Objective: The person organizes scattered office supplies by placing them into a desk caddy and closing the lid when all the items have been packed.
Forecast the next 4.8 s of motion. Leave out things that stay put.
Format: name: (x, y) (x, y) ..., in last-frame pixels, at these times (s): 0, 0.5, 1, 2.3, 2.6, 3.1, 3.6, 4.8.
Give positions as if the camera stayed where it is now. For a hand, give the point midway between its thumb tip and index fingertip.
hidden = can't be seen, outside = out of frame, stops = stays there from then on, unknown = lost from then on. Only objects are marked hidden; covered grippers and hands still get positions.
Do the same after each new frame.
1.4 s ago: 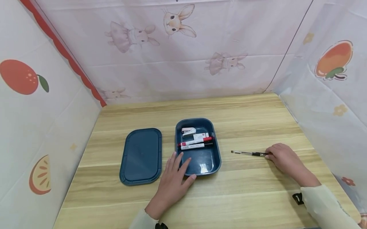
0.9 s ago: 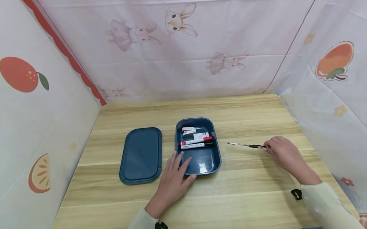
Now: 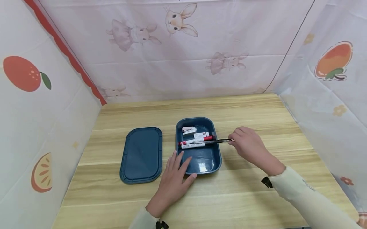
black and clear pen: (213, 141) (199, 147) stops
right hand: (227, 141) (213, 145) (209, 145) (194, 152) (180, 161) (164, 177) (160, 178) (160, 173)

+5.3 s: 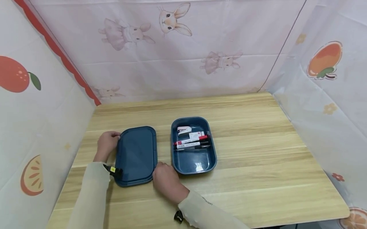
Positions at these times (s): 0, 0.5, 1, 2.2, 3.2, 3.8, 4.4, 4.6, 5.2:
blue plastic lid: (136, 155) (133, 154) (146, 149) (188, 142) (196, 143) (197, 142) (196, 139) (196, 138) (189, 134)
left hand: (117, 135) (112, 132) (122, 127) (161, 120) (170, 122) (204, 114) (207, 117) (205, 114) (199, 107)
right hand: (155, 172) (155, 170) (169, 164) (210, 156) (214, 160) (214, 157) (209, 155) (207, 155) (195, 154)

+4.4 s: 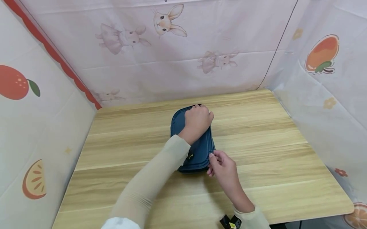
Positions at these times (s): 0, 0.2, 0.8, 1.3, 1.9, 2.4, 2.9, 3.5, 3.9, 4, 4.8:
blue plastic lid: (192, 138) (191, 137) (184, 133) (184, 128) (193, 121) (188, 120) (190, 131) (194, 137) (192, 140) (192, 141) (193, 143)
left hand: (204, 116) (202, 114) (195, 106) (190, 101) (180, 95) (163, 96) (162, 109) (168, 116) (168, 118) (169, 119) (170, 124)
right hand: (206, 154) (204, 154) (192, 153) (187, 153) (189, 151) (220, 136) (215, 146) (216, 152) (212, 154) stops

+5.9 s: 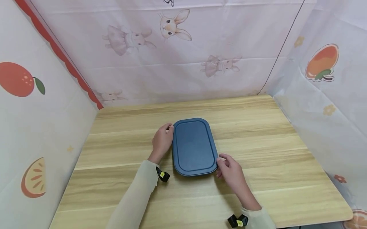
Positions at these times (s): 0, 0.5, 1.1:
left hand: (170, 125) (188, 145) (195, 155)
right hand: (216, 155) (202, 128) (197, 127)

